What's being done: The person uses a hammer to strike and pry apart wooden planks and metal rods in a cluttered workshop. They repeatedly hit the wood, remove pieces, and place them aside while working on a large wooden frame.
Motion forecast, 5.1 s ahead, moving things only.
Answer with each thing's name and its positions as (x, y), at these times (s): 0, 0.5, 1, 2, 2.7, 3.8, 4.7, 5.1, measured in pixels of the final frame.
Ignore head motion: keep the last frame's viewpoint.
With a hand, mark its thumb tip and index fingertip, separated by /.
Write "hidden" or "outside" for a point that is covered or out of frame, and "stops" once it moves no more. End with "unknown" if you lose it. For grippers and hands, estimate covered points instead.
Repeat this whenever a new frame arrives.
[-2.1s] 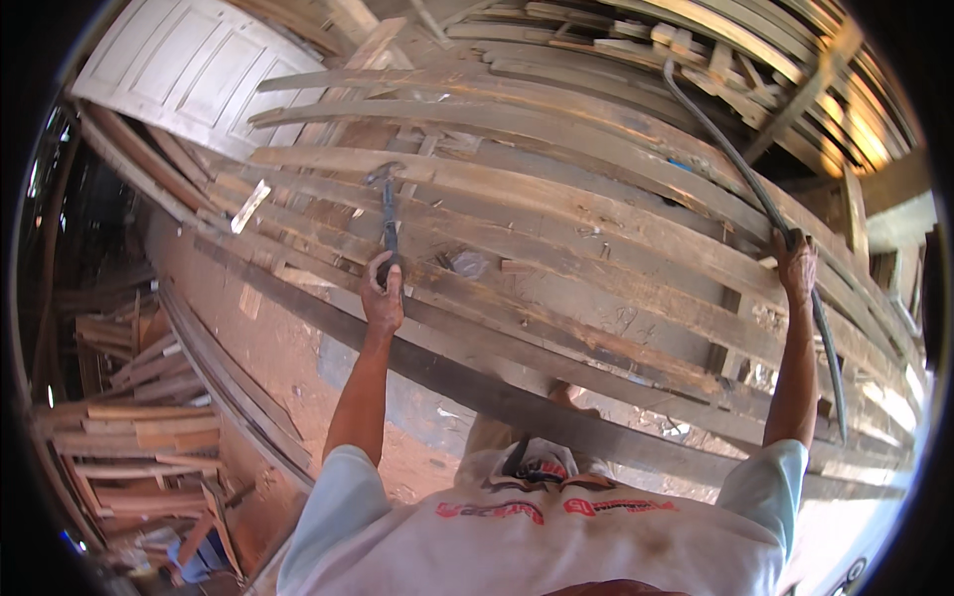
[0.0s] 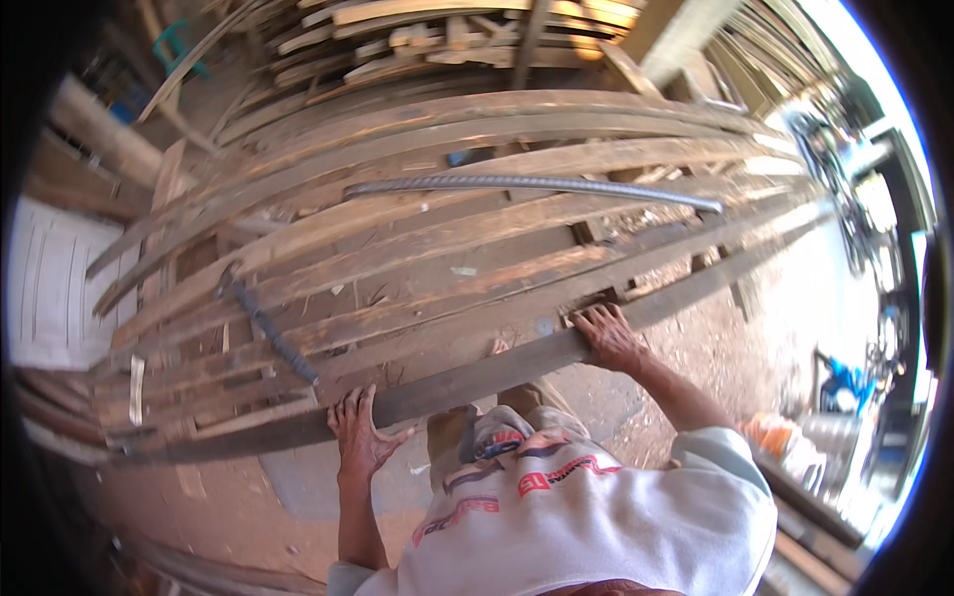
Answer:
long dark gray wooden plank: (477, 378) (482, 369) (479, 373) (477, 379) (479, 375) (529, 380) (397, 157) (410, 120)
left hand: (406, 432)/(370, 388) (398, 427)/(370, 383) (394, 429)/(369, 385) (383, 435)/(364, 389) (380, 441)/(358, 387) (361, 463)/(351, 411) (312, 215)/(290, 167) (324, 164)/(314, 125)
right hand: (580, 354)/(573, 319) (578, 351)/(571, 319) (576, 357)/(570, 323) (573, 354)/(569, 320) (568, 363)/(562, 328) (634, 336)/(633, 319) (593, 137)/(577, 97) (561, 110)/(547, 76)

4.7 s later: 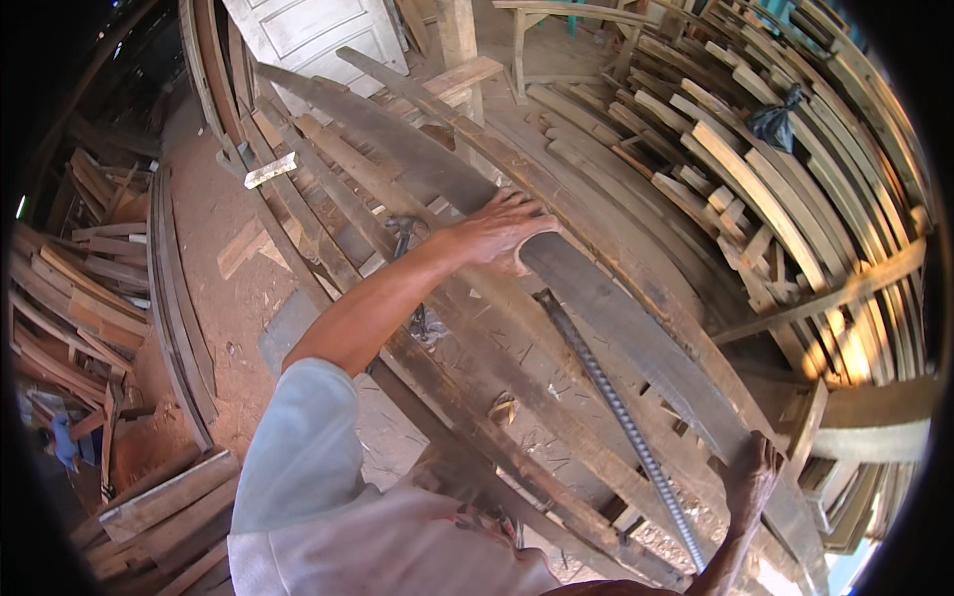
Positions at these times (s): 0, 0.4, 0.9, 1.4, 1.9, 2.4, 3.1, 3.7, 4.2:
ribbed steel rebar crowbar: (626, 425) (626, 425) (626, 425) (626, 425) (626, 425) (626, 425) (648, 424) (620, 470) (620, 470)
long dark gray wooden plank: (619, 320) (659, 295) (662, 308) (676, 332) (677, 312) stops
left hand: (523, 279)/(554, 227) (576, 246)/(604, 208) (574, 242)/(603, 212) (546, 231)/(576, 200) (549, 195)/(576, 170) (493, 370)/(502, 340) (492, 408)/(489, 385) (577, 353)/(586, 326) (579, 340)/(573, 315)
right hand: (723, 470)/(753, 436) (737, 419)/(762, 385) (725, 412)/(756, 379) (715, 414)/(741, 389) (745, 395)/(773, 379) (684, 445)/(708, 438) (646, 444)/(666, 435) (678, 434)/(687, 439) (680, 425)/(686, 435)

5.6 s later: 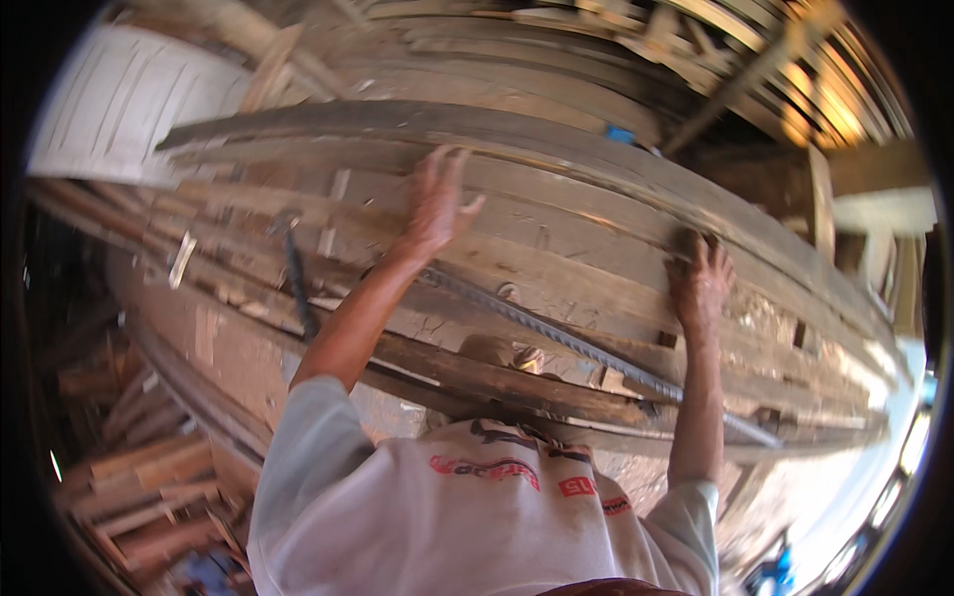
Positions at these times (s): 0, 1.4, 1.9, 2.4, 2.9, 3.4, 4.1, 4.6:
claw hammer with dark handle: (295, 276) (295, 276) (295, 276) (295, 276) (295, 276) (295, 276) (318, 251) (292, 278)
long weathered brown wooden plank: (559, 197) (556, 408) (524, 458) (481, 454) (511, 425) (338, 369) stops
left hand: (479, 197)/(464, 149) (361, 370)/(354, 334) (377, 440)/(388, 410) (429, 440)/(439, 412) (446, 419)/(454, 387) (398, 457)/(389, 448) (354, 460)/(356, 458) (267, 393)/(268, 390)
right hand: (673, 265)/(696, 230) (659, 455)/(670, 443) (621, 501)/(628, 494) (625, 487)/(629, 469) (630, 468)/(640, 459) (491, 479)/(511, 456) (361, 274)/(382, 244) (350, 299)/(366, 272)

